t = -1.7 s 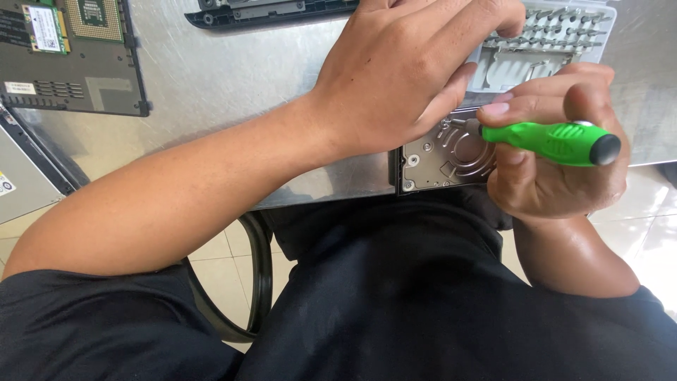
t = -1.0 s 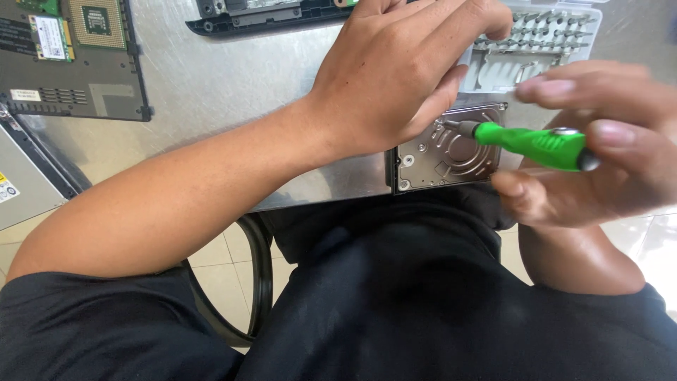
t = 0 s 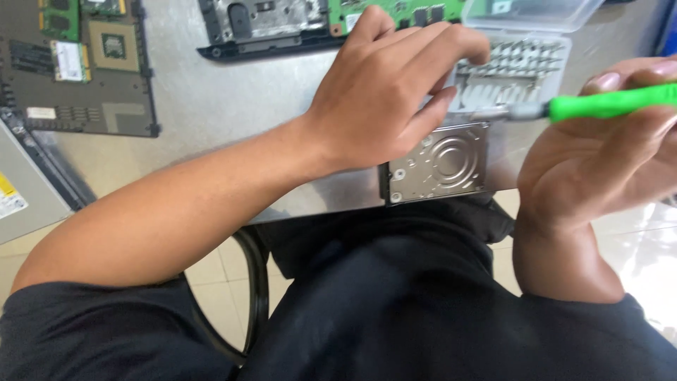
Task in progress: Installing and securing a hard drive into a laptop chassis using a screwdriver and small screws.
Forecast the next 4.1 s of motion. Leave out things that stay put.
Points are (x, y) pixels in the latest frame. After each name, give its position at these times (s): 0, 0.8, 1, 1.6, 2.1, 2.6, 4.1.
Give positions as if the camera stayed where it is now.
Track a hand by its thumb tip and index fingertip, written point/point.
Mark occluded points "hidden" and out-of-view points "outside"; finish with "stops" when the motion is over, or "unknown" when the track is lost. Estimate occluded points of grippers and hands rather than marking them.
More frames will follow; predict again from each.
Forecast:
green screwdriver: (587, 106) (458, 151) (474, 152) (486, 108) (475, 101) (479, 92) (448, 81)
metal screwdriver bit: (463, 116) (533, 166) (531, 172) (634, 129) (530, 61) hidden hidden
left hand: (442, 78)/(477, 63) (480, 174)/(495, 146) (481, 165)/(498, 133) (484, 120)/(490, 95) (484, 112)/(489, 87) (486, 104)/(486, 84) (484, 85)/(470, 79)
right hand: (656, 112)/(643, 93) (535, 165)/(550, 142) (527, 168)/(540, 150) (661, 124)/(642, 113) (526, 46)/(545, 51) (591, 54)/(593, 48) (560, 78)/(562, 57)

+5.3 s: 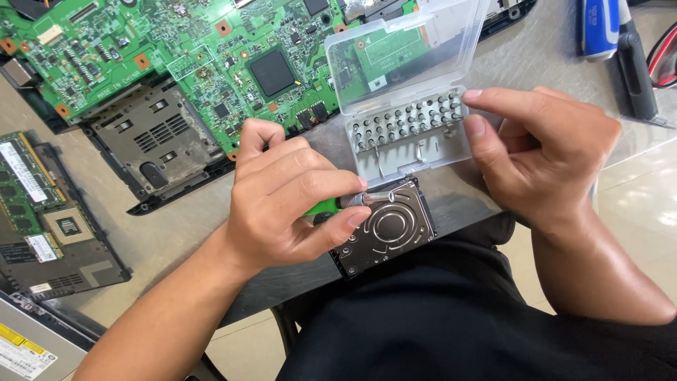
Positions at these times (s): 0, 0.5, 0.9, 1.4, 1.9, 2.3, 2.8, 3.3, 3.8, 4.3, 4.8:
green screwdriver: (326, 205) (323, 209) (318, 215) (315, 221) (316, 222) (315, 223) (315, 222) (315, 221) (317, 233) (472, 266) (418, 249)
metal screwdriver bit: hidden (447, 113) (447, 113) (437, 112) (467, 123) (418, 192) (411, 184) (401, 195) (285, 168) (369, 243) (343, 250)
left hand: (364, 204)/(360, 188) (364, 205)/(356, 191) (364, 210)/(356, 195) (363, 216)/(356, 204) (362, 217)/(357, 204) (361, 217)/(360, 201) (360, 213)/(358, 200) (366, 216)/(357, 198) (277, 247)/(309, 202) (275, 232)/(286, 178) (292, 216)/(284, 197)
right hand: (471, 114)/(472, 98) (458, 125)/(454, 111) (452, 101)/(454, 109) (445, 95)/(454, 108) (485, 110)/(492, 114) (440, 196)/(445, 176) (431, 174)/(442, 165) (424, 176)/(430, 167) (354, 225)/(340, 242) (442, 284)/(449, 236) (391, 258)/(419, 222)

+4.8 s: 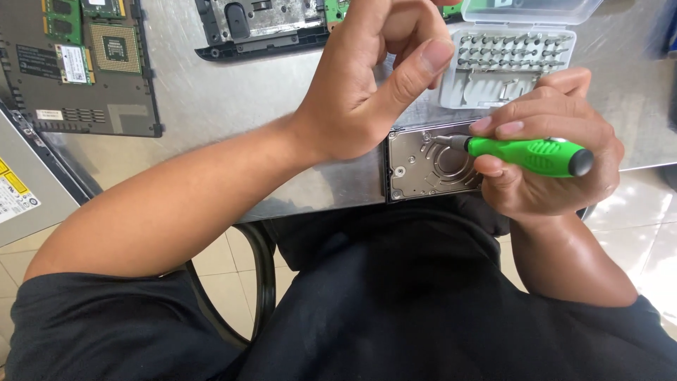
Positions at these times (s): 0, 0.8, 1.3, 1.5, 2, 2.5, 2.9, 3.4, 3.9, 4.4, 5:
green screwdriver: (515, 151) (498, 158) (502, 147) (504, 142) (498, 148) (507, 142) (507, 141) (508, 144) (513, 143) stops
left hand: (445, 48)/(428, 39) (418, 130)/(441, 98) (416, 129)/(439, 97) (409, 128)/(436, 98) (405, 123)/(436, 98) (406, 124)/(437, 99) (407, 127)/(437, 99) (405, 128)/(435, 102) (408, 127)/(434, 103) stops
right hand: (485, 154)/(520, 128) (458, 165)/(495, 139) (465, 153)/(503, 115) (458, 146)/(552, 117) (528, 166)/(568, 136) (544, 162)/(567, 137) (568, 161)/(577, 133) (534, 164)/(598, 128) (558, 176)/(572, 140) (555, 155)/(564, 127) (542, 156)/(601, 144)

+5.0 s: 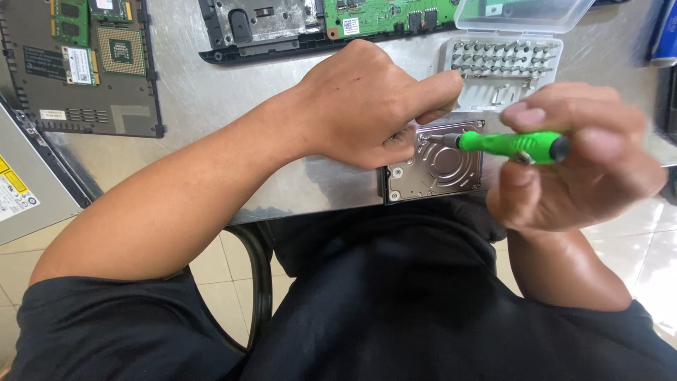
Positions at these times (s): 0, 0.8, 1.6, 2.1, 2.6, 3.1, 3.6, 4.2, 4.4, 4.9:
green screwdriver: (501, 144) (511, 128) (537, 126) (558, 129) (517, 143) (502, 152) (497, 155) (517, 133) (528, 131) (513, 138)
metal screwdriver bit: (431, 138) (433, 135) (443, 134) (451, 128) (433, 138) stops
left hand: (405, 129)/(427, 109) (404, 129)/(429, 111) (427, 130)/(438, 117) (434, 118)/(439, 112) (430, 110)/(440, 102) (430, 109)/(440, 102) (431, 109)/(440, 103) (429, 113)/(439, 106) (427, 116)/(437, 110) (421, 110)/(437, 109)
right hand: (529, 153)/(581, 140) (552, 141)/(592, 110) (574, 139)/(638, 113) (598, 141)/(648, 119) (544, 149)/(599, 140) (520, 168)/(561, 154) (503, 168)/(558, 157) (521, 140)/(606, 127) (535, 141)/(620, 127) (525, 148)/(593, 138)

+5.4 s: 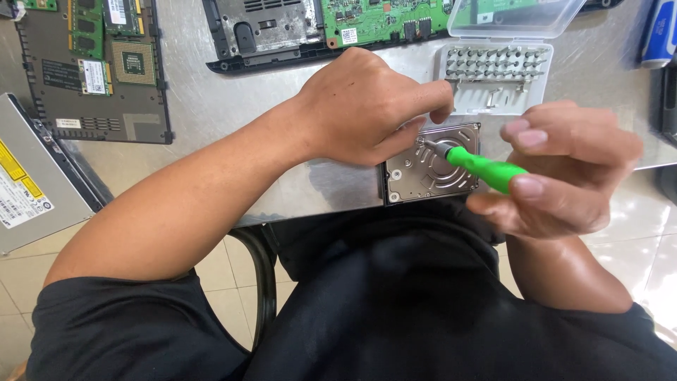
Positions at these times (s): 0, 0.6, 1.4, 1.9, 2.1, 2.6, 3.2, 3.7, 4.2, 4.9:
green screwdriver: (483, 168) (487, 153) (564, 114) (573, 96) (595, 112) (567, 124) (555, 121) (549, 129) (546, 131) (552, 124)
silver hard drive: (432, 164) (432, 164) (432, 164) (432, 164) (432, 164) (432, 164) (432, 164) (438, 168) (443, 172) (444, 172)
metal screwdriver bit: (426, 142) (429, 142) (444, 132) (461, 118) (493, 127) (485, 128) (483, 125) (484, 125) (487, 125) (493, 123)
left hand: (413, 114)/(432, 113) (411, 115)/(430, 113) (411, 133)/(427, 123) (412, 131)/(424, 122) (418, 132)/(437, 126) (414, 131)/(439, 129) (413, 131)/(438, 128) (412, 130)/(432, 129) (423, 188)/(443, 129) (425, 181)/(437, 135)
right hand: (488, 187)/(524, 176) (492, 155)/(536, 145) (601, 119)/(661, 87) (633, 85)/(659, 64) (642, 117)/(662, 92) (593, 135)/(663, 116) (573, 129)/(643, 110) (562, 131)/(620, 119) (555, 132)/(617, 132) (599, 139)/(613, 105)

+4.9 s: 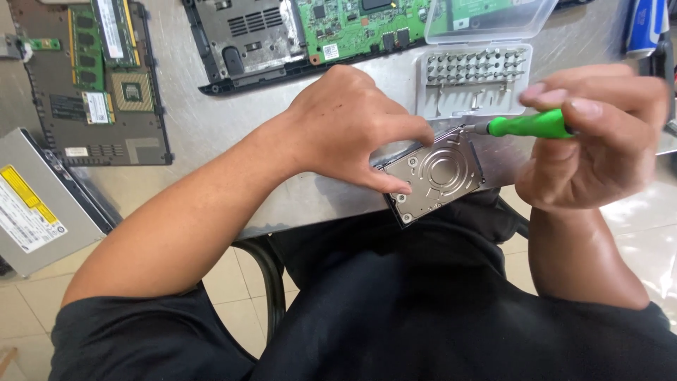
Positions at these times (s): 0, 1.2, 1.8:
green screwdriver: (523, 126) (509, 129) (540, 159)
left hand: (413, 186)/(421, 141) (440, 138)/(457, 96) (600, 195)/(595, 171)
right hand: (567, 138)/(578, 104) (489, 131)/(567, 105) (501, 168)/(567, 98)

